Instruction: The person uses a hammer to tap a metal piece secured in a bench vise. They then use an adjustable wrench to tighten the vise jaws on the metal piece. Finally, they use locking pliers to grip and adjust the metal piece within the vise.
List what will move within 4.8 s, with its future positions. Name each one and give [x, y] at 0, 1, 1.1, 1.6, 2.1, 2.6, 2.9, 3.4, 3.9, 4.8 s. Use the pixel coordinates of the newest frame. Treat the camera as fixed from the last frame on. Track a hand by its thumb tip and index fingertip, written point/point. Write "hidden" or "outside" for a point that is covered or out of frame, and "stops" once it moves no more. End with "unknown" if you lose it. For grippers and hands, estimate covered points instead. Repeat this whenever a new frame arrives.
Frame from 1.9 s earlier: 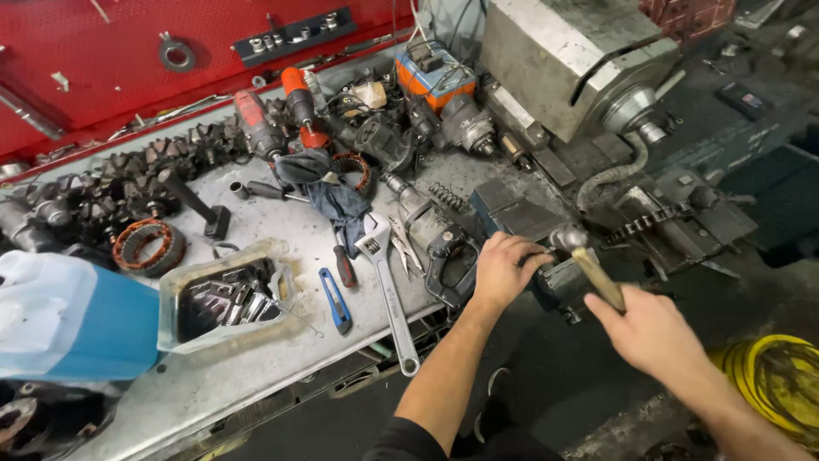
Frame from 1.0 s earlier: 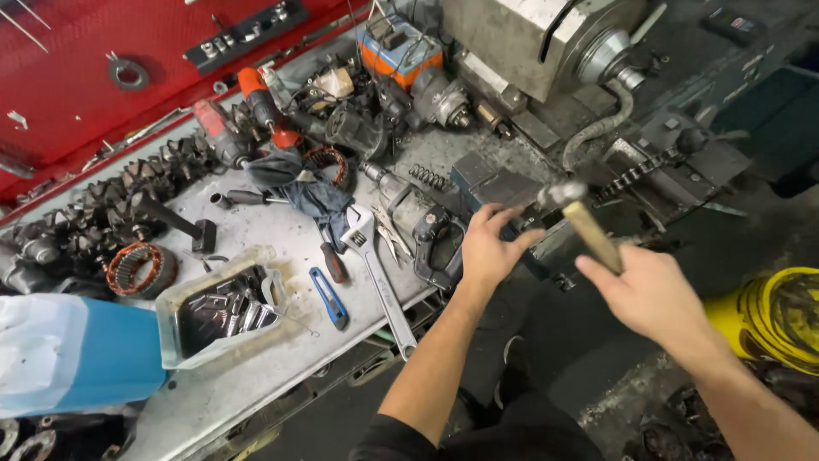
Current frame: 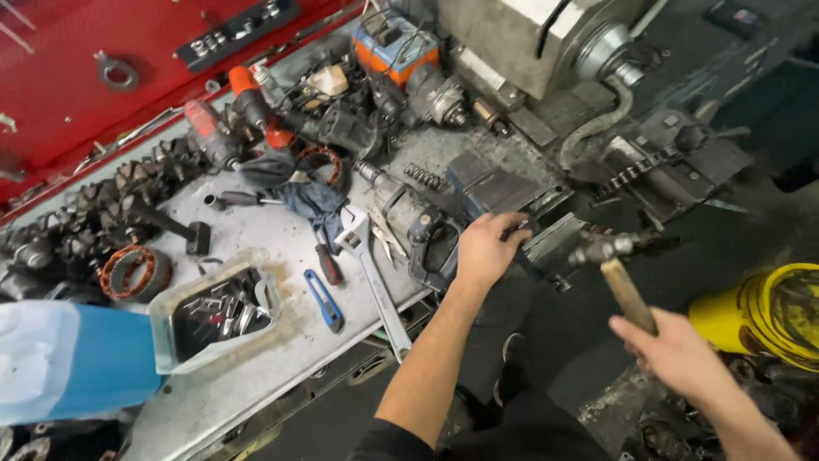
ball-peen hammer with wooden handle: [626, 291] [516, 182] [514, 189] [520, 187] stops
large silver adjustable wrench: [376, 280] [363, 280] [365, 286] [365, 278] [502, 305] [585, 388] [599, 364] [592, 335] [615, 314] [603, 291]
left hand: [528, 233]/[523, 218] [406, 338]/[370, 341] [406, 344]/[378, 348] [408, 322]/[397, 324] [519, 389]/[498, 386] [503, 298]/[564, 281] [513, 280]/[572, 264] [506, 279]/[530, 267] [559, 263]/[559, 259] [548, 246]/[548, 235]
right hand: [614, 325]/[633, 345] [531, 200]/[534, 181] [535, 206]/[531, 188] [600, 251]/[598, 239] [490, 260]/[471, 259] [555, 351]/[549, 364] [572, 339]/[571, 357] [580, 361]/[559, 313] [599, 288]/[593, 310] [577, 277]/[585, 298]

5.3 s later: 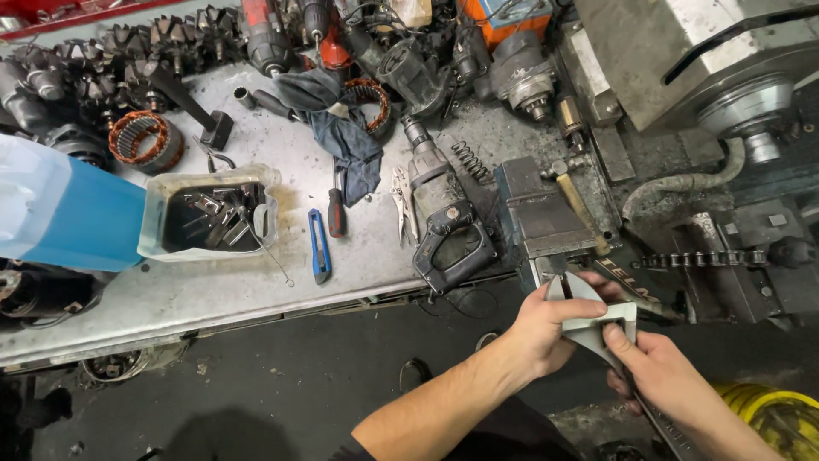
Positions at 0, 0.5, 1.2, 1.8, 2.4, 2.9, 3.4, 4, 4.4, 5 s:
left hand: [597, 308]/[598, 280] [598, 307]/[592, 282] [591, 308]/[600, 280] [592, 305]/[597, 279] [592, 301]/[598, 279] [587, 294]/[599, 275] [552, 263]/[600, 271] [553, 256]/[597, 268] [549, 252]/[590, 266] [551, 253]/[590, 266]
right hand: [605, 327]/[608, 364] [602, 334]/[606, 368] [622, 336]/[602, 341] [615, 336]/[602, 347] [614, 326]/[603, 344] [613, 320]/[602, 341] [614, 321]/[597, 327] [609, 318]/[597, 332] [618, 315]/[599, 324] [615, 320]/[602, 330]

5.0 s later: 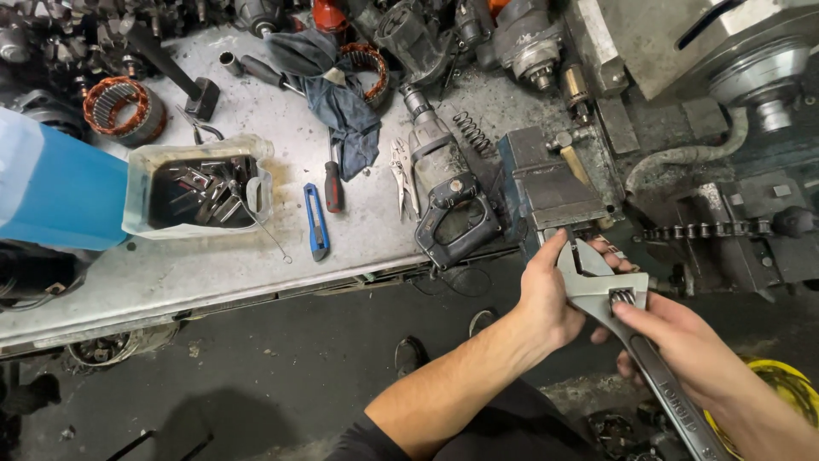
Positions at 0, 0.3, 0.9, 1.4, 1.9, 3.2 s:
large silver adjustable wrench: [640, 350] [641, 351] [656, 342] [664, 339] [666, 338] [664, 329]
right hand: [622, 300]/[608, 310] [622, 301]/[607, 311] [630, 288]/[616, 303] [631, 284]/[621, 300] [629, 279]/[621, 306] [626, 272]/[619, 305]

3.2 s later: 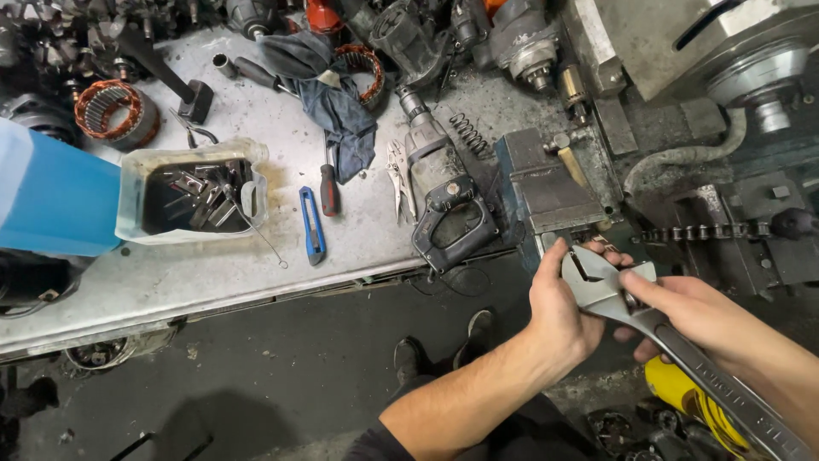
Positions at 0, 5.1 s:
large silver adjustable wrench: [665, 336] [658, 409]
left hand: [558, 240]/[594, 250] [713, 460]/outside

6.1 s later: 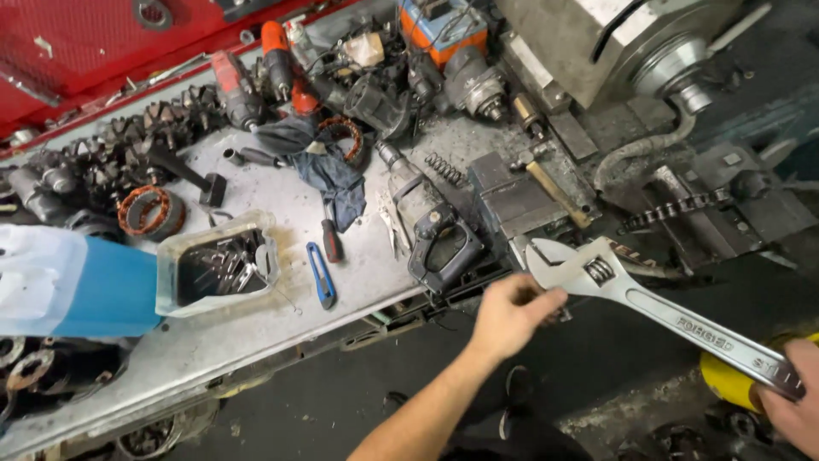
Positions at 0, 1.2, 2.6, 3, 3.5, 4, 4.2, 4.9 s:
large silver adjustable wrench: [653, 307] [719, 281] [364, 276] [363, 280] [366, 278] [374, 283] stops
left hand: [564, 298]/[560, 297] [609, 257]/[618, 274] [370, 252]/[361, 269] [370, 254]/[359, 272] [371, 254]/[357, 269] [377, 260]/[360, 274] [378, 263]/[360, 277] [397, 326]/[387, 337]
right hand: [756, 382]/[776, 379] [748, 404]/[761, 376] [497, 235]/[510, 215] [501, 229]/[510, 221] [500, 230]/[512, 220] [505, 233]/[526, 227] [505, 232]/[525, 227] [511, 248]/[531, 231]

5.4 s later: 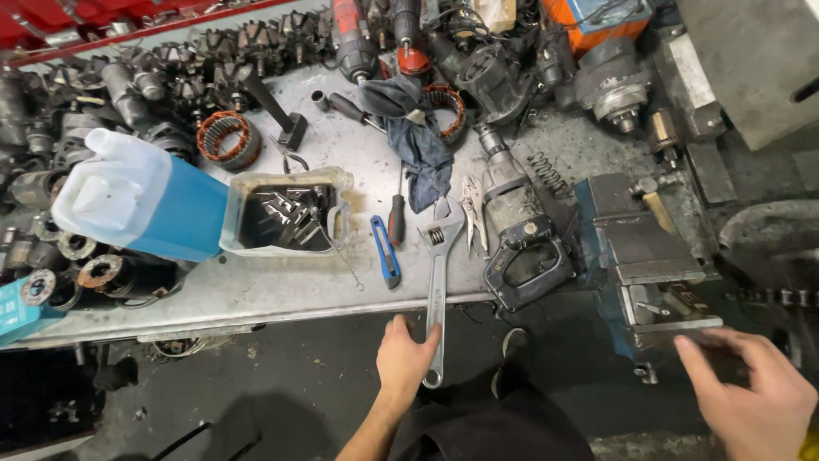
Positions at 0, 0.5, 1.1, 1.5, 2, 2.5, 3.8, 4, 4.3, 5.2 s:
ball-peen hammer with wooden handle: [662, 215] [662, 215] [672, 209] [671, 210] [719, 196] [725, 243] [702, 255] stops
silver locking pliers: [473, 213] [473, 213] [473, 213] [473, 213] [473, 213] [473, 213] [540, 251] [605, 333] [641, 361] [627, 362]
left hand: [437, 325]/[412, 324] [486, 289]/[471, 288] [628, 314]/[610, 293] [663, 309]/[679, 294] [667, 304]/[674, 293] [649, 298]/[646, 271] [535, 284]/[536, 315] [569, 353]/[565, 387] [607, 391]/[587, 423] [588, 341]/[538, 359]
right hand: [688, 344]/[710, 340] [740, 339]/[755, 341] [670, 247]/[682, 223] [664, 236]/[686, 224] [699, 227]/[723, 220] [711, 270]/[733, 261] [629, 386]/[637, 350] [623, 380]/[674, 349] [639, 396]/[613, 381] [638, 385]/[609, 374]

